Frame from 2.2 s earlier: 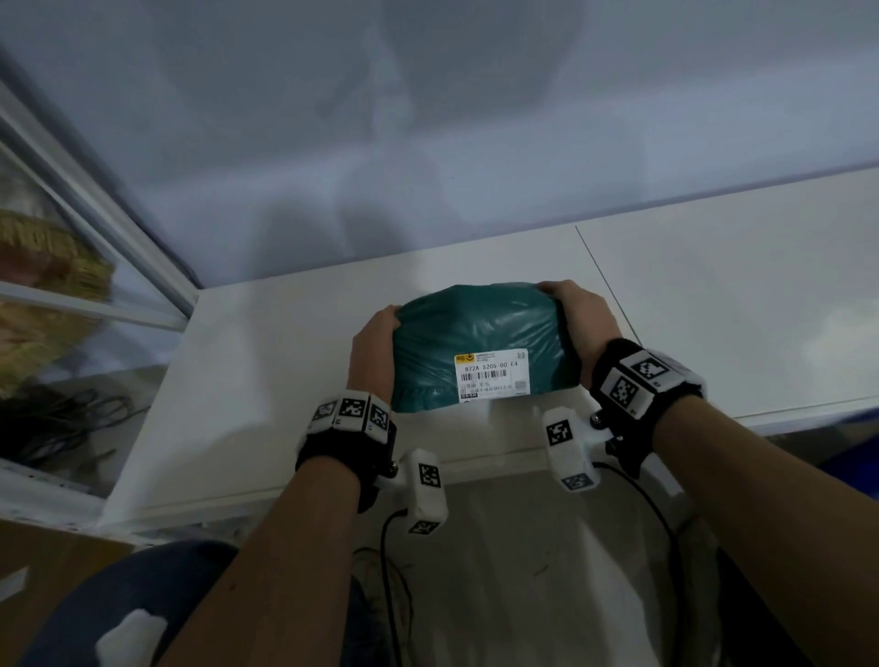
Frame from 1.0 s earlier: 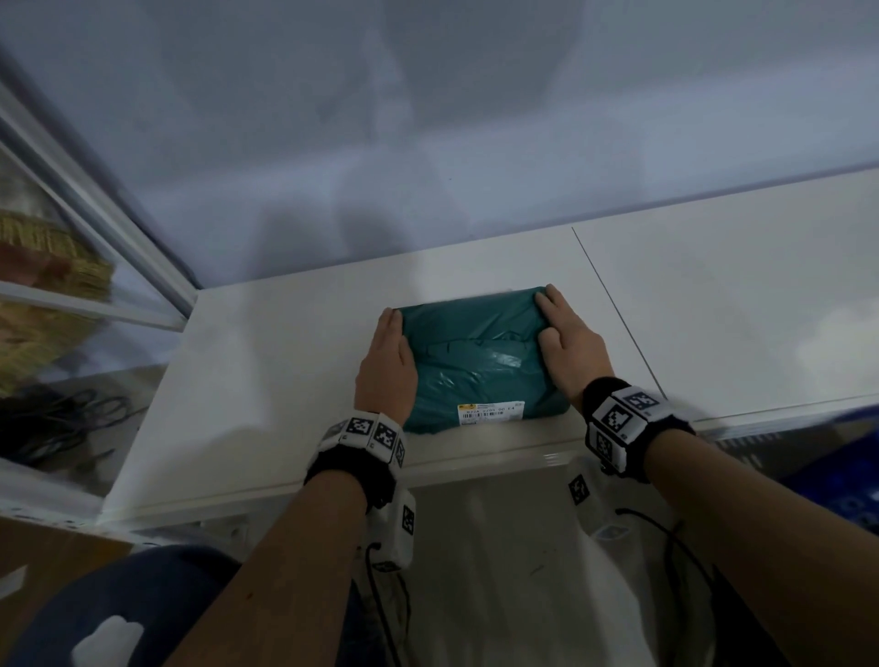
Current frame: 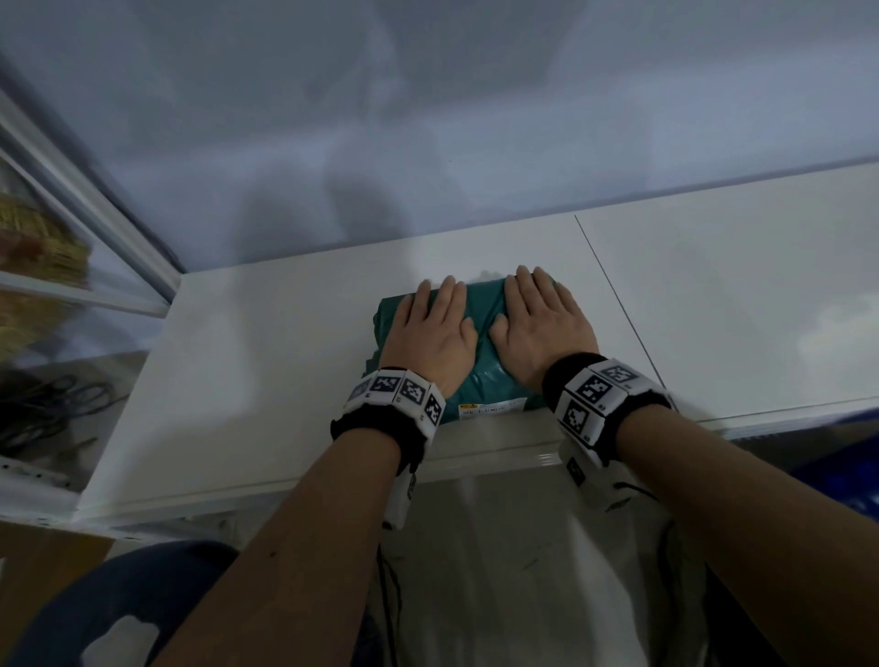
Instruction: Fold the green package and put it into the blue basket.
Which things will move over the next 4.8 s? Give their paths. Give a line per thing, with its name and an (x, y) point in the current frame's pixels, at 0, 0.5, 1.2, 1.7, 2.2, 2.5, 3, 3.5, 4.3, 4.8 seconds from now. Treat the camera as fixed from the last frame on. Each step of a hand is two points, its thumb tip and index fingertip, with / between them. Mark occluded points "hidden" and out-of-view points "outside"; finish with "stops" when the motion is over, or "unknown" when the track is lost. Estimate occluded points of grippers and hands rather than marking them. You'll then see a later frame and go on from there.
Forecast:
green package with white label: (481, 351) (479, 346) (476, 345) (476, 351) (479, 351) (478, 350) (476, 349) (474, 317) (473, 335) (469, 349)
left hand: (464, 317)/(457, 279) (490, 329)/(484, 278) (482, 327)/(475, 276) (435, 314)/(419, 281) (421, 308)/(378, 285) (413, 304)/(398, 304) (402, 300)/(408, 328) (383, 280)/(376, 271) (374, 273)/(381, 288) (391, 318)/(395, 289)
right hand: (499, 313)/(513, 272) (464, 316)/(478, 279) (463, 312)/(461, 280) (500, 298)/(512, 269) (518, 291)/(533, 283) (520, 291)/(522, 303) (532, 283)/(554, 324) (538, 264)/(532, 276) (556, 278)/(559, 294) (553, 281)/(558, 264)

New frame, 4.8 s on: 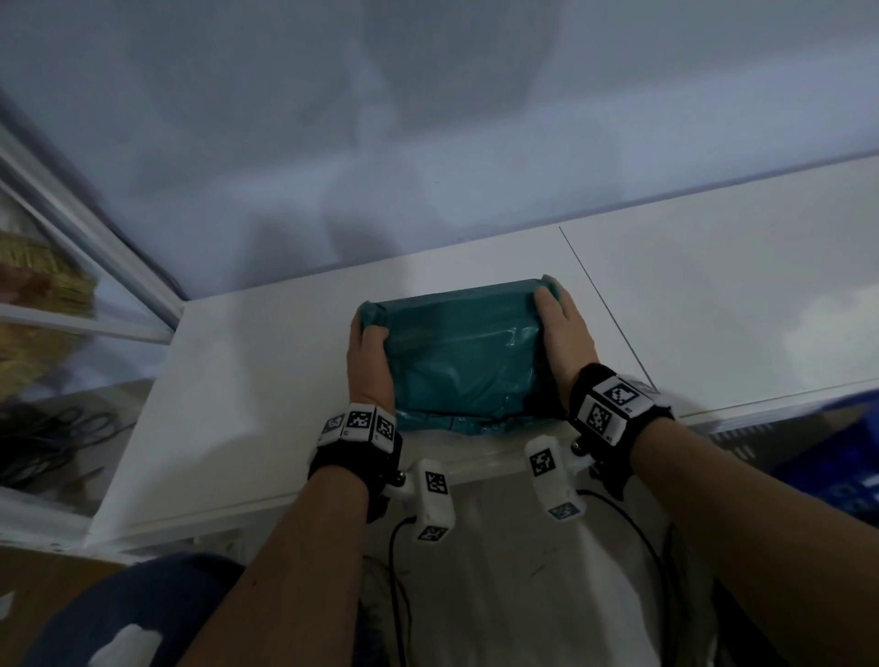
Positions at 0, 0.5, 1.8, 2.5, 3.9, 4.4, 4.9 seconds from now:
green package with white label: (463, 358) (463, 347) (466, 366) (463, 363) (462, 360) (470, 374) (471, 374)
left hand: (387, 331)/(390, 304) (390, 312)/(363, 287) (400, 298)/(392, 303) (355, 312)/(374, 338) (385, 327)/(383, 333) (412, 336)/(383, 342) (437, 343)/(419, 314)
right hand: (537, 289)/(543, 273) (524, 283)/(537, 250) (500, 284)/(521, 289) (534, 273)/(519, 317) (528, 311)/(528, 313) (526, 333)/(537, 334) (531, 342)/(532, 341)

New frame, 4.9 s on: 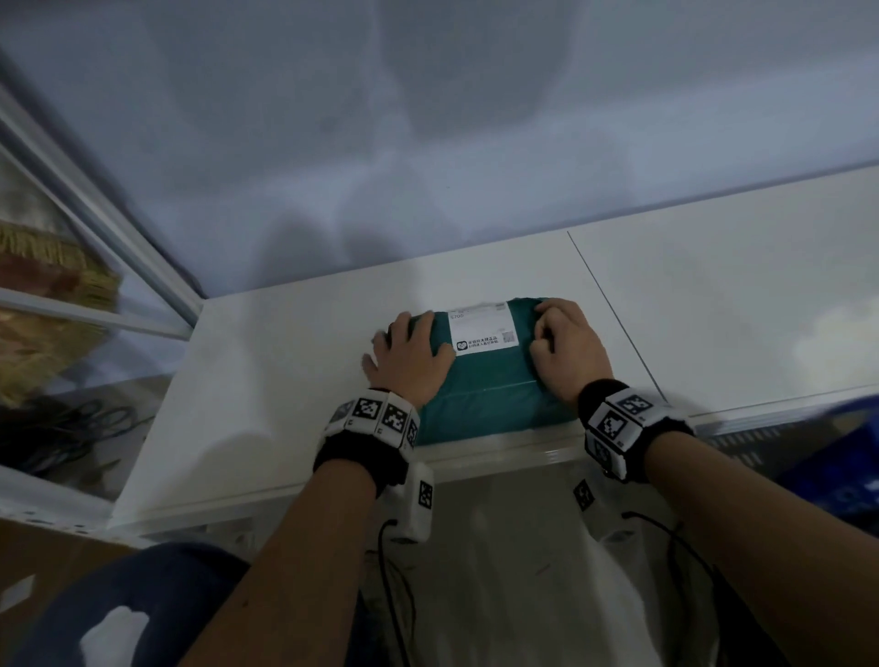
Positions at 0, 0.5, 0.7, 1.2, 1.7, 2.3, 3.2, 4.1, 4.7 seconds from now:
green package with white label: (478, 371) (480, 369) (479, 370) (478, 368) (475, 373) (483, 373) (487, 364) (571, 325) outside
left hand: (445, 340)/(429, 313) (516, 334)/(505, 303) (472, 331)/(455, 301) (462, 344)/(446, 301) (422, 328)/(393, 311) (413, 327)/(420, 362) (422, 317)/(438, 350) (499, 257)/(505, 299) (844, 254)/(807, 306)
right hand: (537, 341)/(538, 340) (539, 339)/(536, 339) (538, 339)/(536, 340) (460, 332)/(456, 319) (500, 312)/(522, 299) (528, 309)/(528, 334) (529, 298)/(531, 325) (628, 267)/(629, 300) outside

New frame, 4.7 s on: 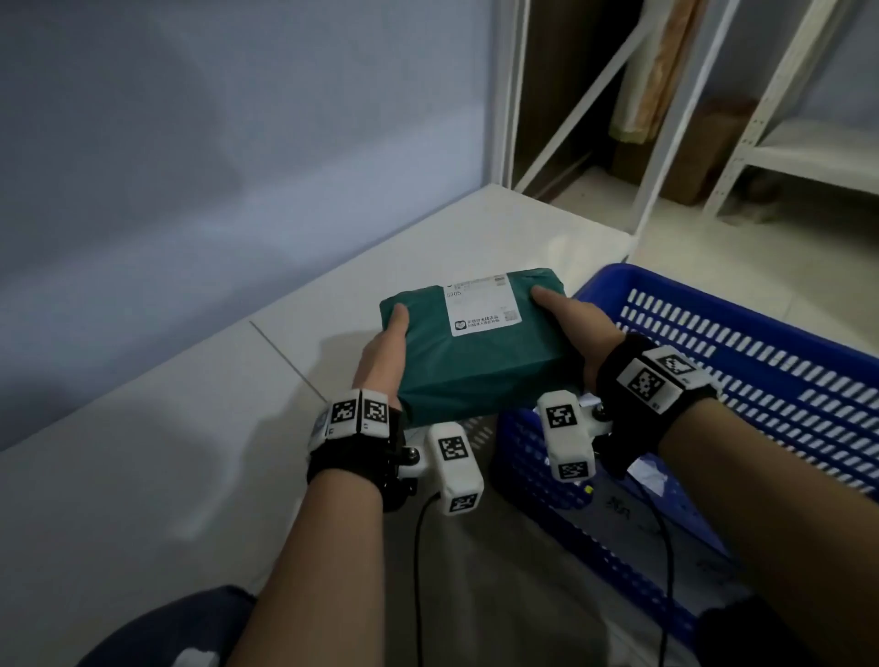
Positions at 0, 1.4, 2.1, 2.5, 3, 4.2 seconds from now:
green package with white label: (481, 345) (805, 386) (776, 427) (747, 437) (737, 449) (715, 453)
left hand: (407, 298)/(423, 332) (779, 321)/(757, 349) (760, 364)/(722, 390) (732, 375)/(690, 384) (730, 392)/(687, 402) (704, 451)/(714, 430)
right hand: (524, 285)/(528, 310) outside (850, 427)/(839, 443) (810, 433)/(799, 458) (794, 450)/(792, 471) (770, 455)/(772, 474)

